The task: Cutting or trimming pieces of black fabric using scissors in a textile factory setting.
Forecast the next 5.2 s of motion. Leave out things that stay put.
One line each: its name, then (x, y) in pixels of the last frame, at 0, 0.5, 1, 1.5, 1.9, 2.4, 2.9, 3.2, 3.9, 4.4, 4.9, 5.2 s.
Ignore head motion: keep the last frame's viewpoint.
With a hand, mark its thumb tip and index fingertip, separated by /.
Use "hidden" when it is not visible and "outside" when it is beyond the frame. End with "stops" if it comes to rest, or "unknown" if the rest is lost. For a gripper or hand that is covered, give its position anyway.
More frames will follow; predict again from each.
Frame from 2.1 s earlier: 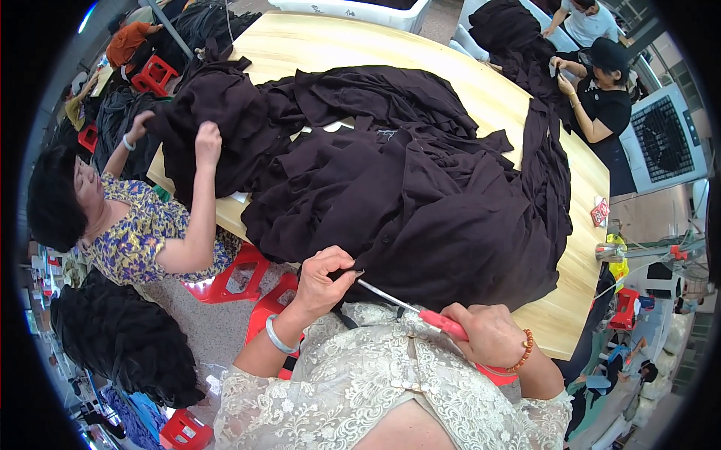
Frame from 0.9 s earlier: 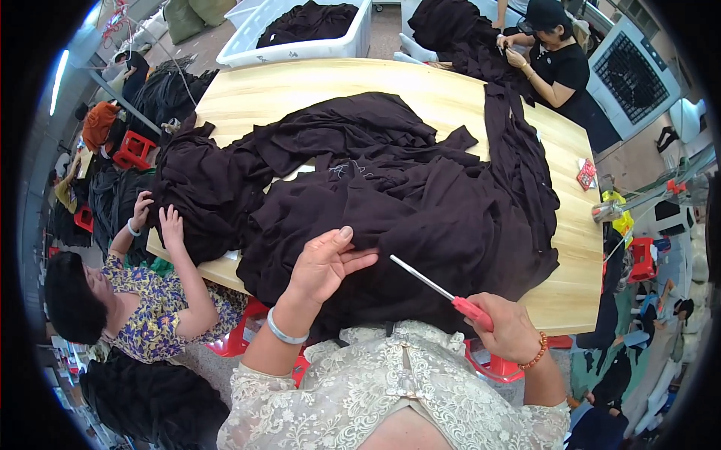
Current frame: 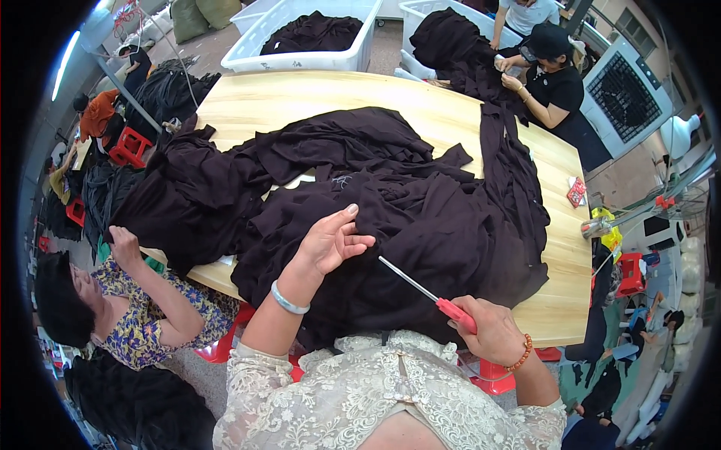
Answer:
red-handled air blow gun: (446, 307) (433, 280) (427, 330) (492, 197) (445, 152) (480, 248) (436, 285) (468, 243) (466, 154) (471, 273) (440, 279) (443, 283)
dark button-up shirt: (400, 247) (410, 246) (407, 248) (354, 71) (344, 121) (344, 128) stops
dark button-up shirt: hidden hidden hidden (370, 246) (370, 246) (370, 246) (368, 264) (383, 253) (380, 241) (374, 232) stops
left hand: (352, 208)/(363, 215) (360, 225)/(362, 226) (325, 201)/(327, 183) (106, 36)/(115, 12) (277, 127)/(259, 118) (338, 330)/(323, 307) (344, 318)/(347, 307) (355, 295)/(351, 256) (274, 214)/(269, 202) (350, 246)/(358, 248) (355, 239)/(362, 246) (353, 255)/(367, 255)
right hand: (454, 325)/(456, 309) (446, 302)/(454, 290) (446, 344)/(439, 328) (499, 212)/(500, 175) (446, 167)/(448, 152) (476, 270)/(478, 267) (430, 337)/(433, 291) (456, 285)/(456, 253) (457, 184)/(462, 179) (476, 289)/(482, 272) (451, 297)/(456, 279) (455, 297)/(449, 278)

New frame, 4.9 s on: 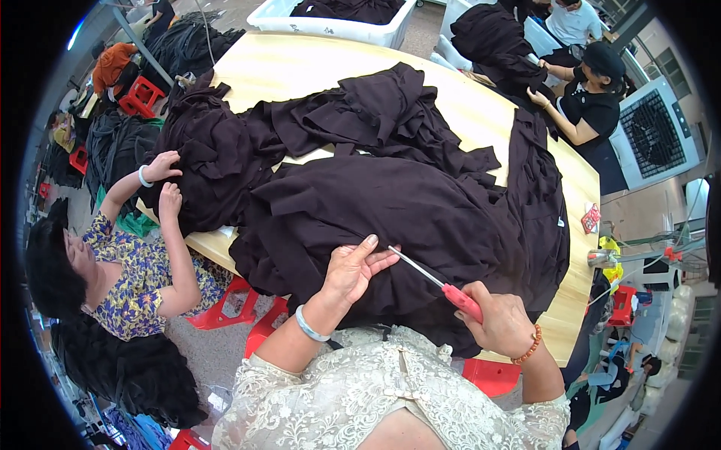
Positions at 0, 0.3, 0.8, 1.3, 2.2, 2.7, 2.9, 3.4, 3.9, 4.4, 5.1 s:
red-handled air blow gun: (453, 294) (456, 299) (449, 291) (423, 269) (451, 297) (449, 308) (448, 305) (441, 324) (425, 331) (423, 333) (419, 330)
dark button-up shirt: (394, 231) (394, 231) (394, 231) (394, 231) (389, 234) (392, 233) (394, 234) (390, 238) stops
left hand: (372, 236)/(379, 245) (369, 256)/(383, 257) (332, 219)/(344, 220) (342, 211)/(344, 219) (375, 262)/(373, 261) (370, 271)/(364, 268) (371, 275)/(367, 270) (339, 309)/(333, 298) (335, 308)/(330, 298) stops
right hand: (461, 314)/(469, 298) (465, 315)/(463, 296) (456, 307)/(454, 286) (434, 291)/(439, 274) (458, 315)/(459, 297) (461, 328)/(465, 310) (459, 327)/(464, 308) (452, 341)/(452, 321) (444, 345)/(436, 325) (439, 351)/(436, 331) (436, 350)/(434, 330)

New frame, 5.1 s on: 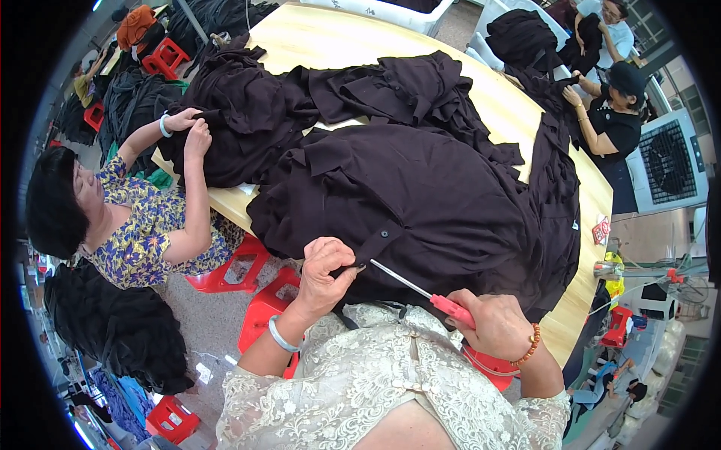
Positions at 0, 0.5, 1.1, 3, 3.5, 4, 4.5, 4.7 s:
red-handled air blow gun: (440, 303) (421, 279) (510, 97) (478, 303) (462, 302) (446, 258) (435, 247) (450, 276)
dark button-up shirt: (415, 211) (427, 195) (401, 65) (403, 98) stops
left hand: (357, 267)/(356, 262) (326, 217)/(311, 212) (307, 19)/(302, 10) (403, 235)/(403, 241) (396, 229)/(396, 234) (375, 192)/(377, 201) (371, 192)/(378, 197) (368, 191)/(374, 195)
right hand: (455, 325)/(455, 304) (432, 300)/(430, 269) (511, 119)/(513, 92) (480, 311)/(490, 300) (460, 319)/(469, 302) (450, 279)/(460, 267) (441, 270)/(451, 257) (457, 297)/(467, 285)

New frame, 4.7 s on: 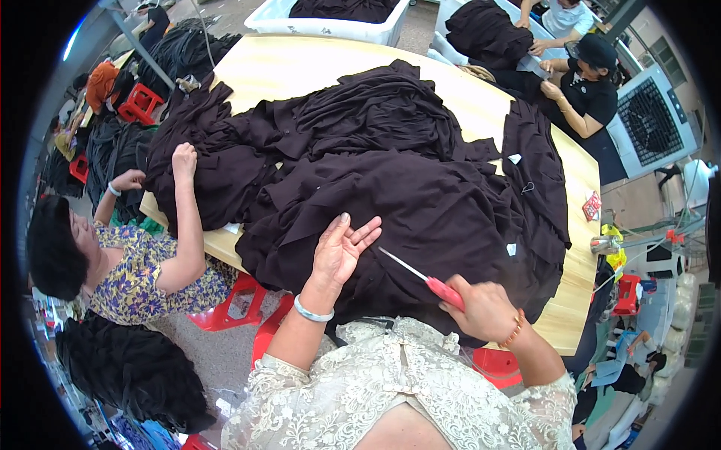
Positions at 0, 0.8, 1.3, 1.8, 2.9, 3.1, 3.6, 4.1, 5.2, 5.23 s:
red-handled air blow gun: (436, 286) (454, 306) (452, 310) (441, 320) (429, 328) (427, 328) (424, 336) (473, 286) (442, 248) (446, 250)
dark button-up shirt: (400, 228) (398, 236) (400, 235) (400, 235) (394, 238) (395, 238) (396, 237) (384, 233) (370, 115) (370, 115)
left hand: (344, 215)/(349, 218) (375, 286)/(364, 278) (378, 283)/(375, 277) (365, 288)/(363, 281) (348, 312)/(343, 305) (347, 312)/(342, 305) (345, 311)/(343, 304) (239, 267)/(225, 246) (281, 271)/(277, 268) (278, 268)/(274, 267)
right hand: (445, 305)/(454, 292) (459, 320)/(460, 304) (460, 323)/(462, 307) (456, 334)/(454, 317) (446, 340)/(445, 324) (445, 341)/(444, 323) (442, 347)/(441, 331) (456, 286)/(468, 278) (448, 278)/(457, 261) (454, 276)/(459, 265)

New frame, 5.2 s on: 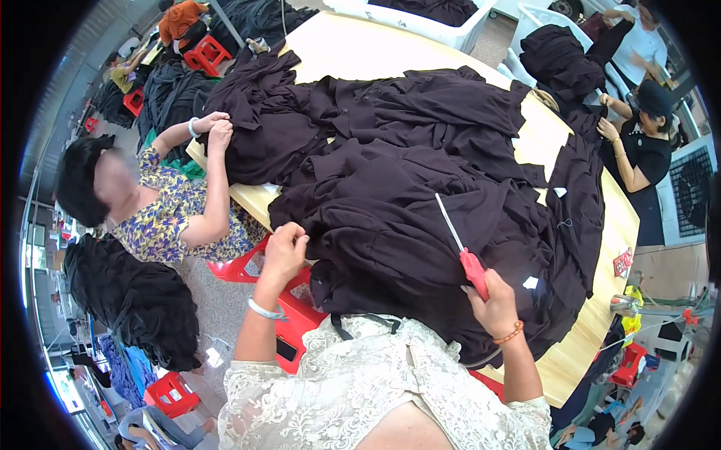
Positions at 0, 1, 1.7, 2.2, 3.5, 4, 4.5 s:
red-handled air blow gun: (469, 262) (515, 224) (557, 237) (477, 288) (450, 238) (493, 229) (501, 237)
dark button-up shirt: (411, 236) (418, 209) (428, 217) (428, 217) (428, 217) (424, 218) (424, 224)
left hand: (303, 237)/(300, 235) (345, 202)/(354, 192) (374, 211)/(391, 205) (408, 205)/(398, 215) (380, 178)/(383, 186) (391, 231)/(388, 205) (380, 250)/(381, 240)
right hand: (470, 290)/(478, 281) (501, 256)/(510, 240) (541, 254)/(547, 265) (478, 303)/(489, 288) (456, 261)/(465, 248) (487, 247)/(494, 230) (496, 254)/(500, 233)

